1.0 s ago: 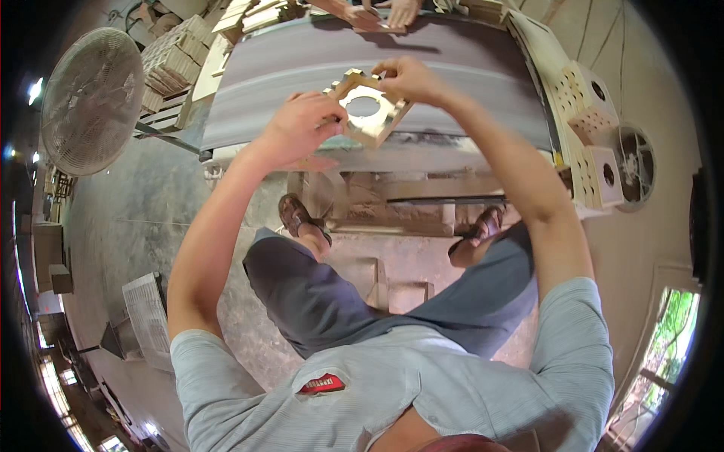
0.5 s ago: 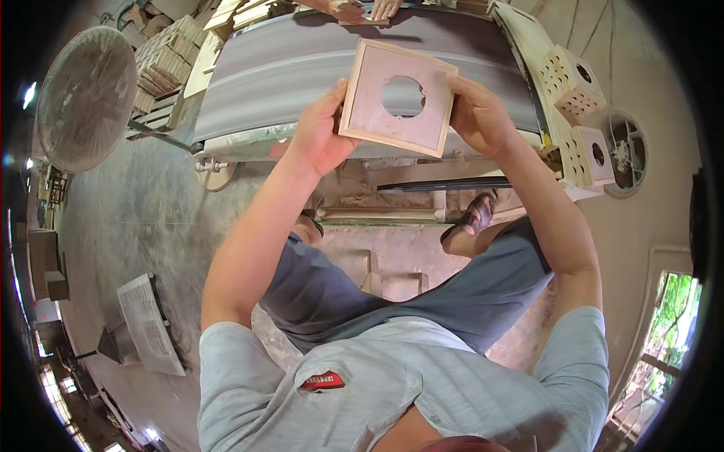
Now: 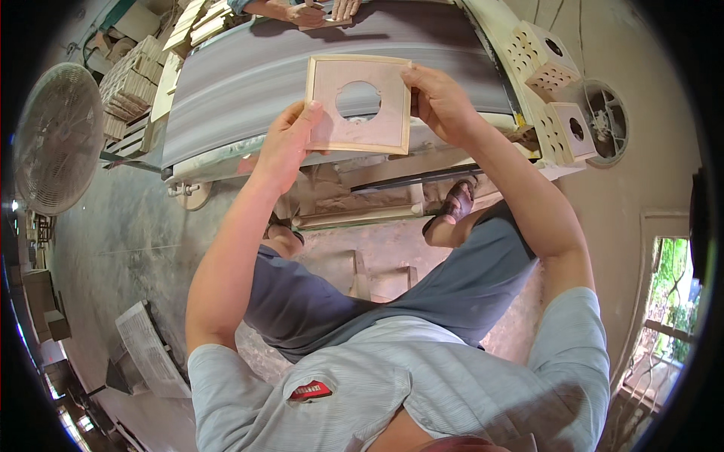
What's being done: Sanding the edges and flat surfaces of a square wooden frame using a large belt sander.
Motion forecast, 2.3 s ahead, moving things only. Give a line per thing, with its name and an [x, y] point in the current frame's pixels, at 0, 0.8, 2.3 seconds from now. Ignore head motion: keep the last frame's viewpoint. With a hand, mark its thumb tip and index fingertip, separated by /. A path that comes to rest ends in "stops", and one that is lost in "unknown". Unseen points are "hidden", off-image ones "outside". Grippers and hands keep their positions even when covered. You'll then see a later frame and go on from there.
square wooden box frame with round hole: [359, 103] [371, 110] [366, 125]
left hand: [313, 104]/[325, 106] [318, 92]/[338, 115] [294, 80]/[321, 97]
right hand: [404, 71]/[390, 76] [409, 56]/[397, 68] [400, 51]/[385, 72]

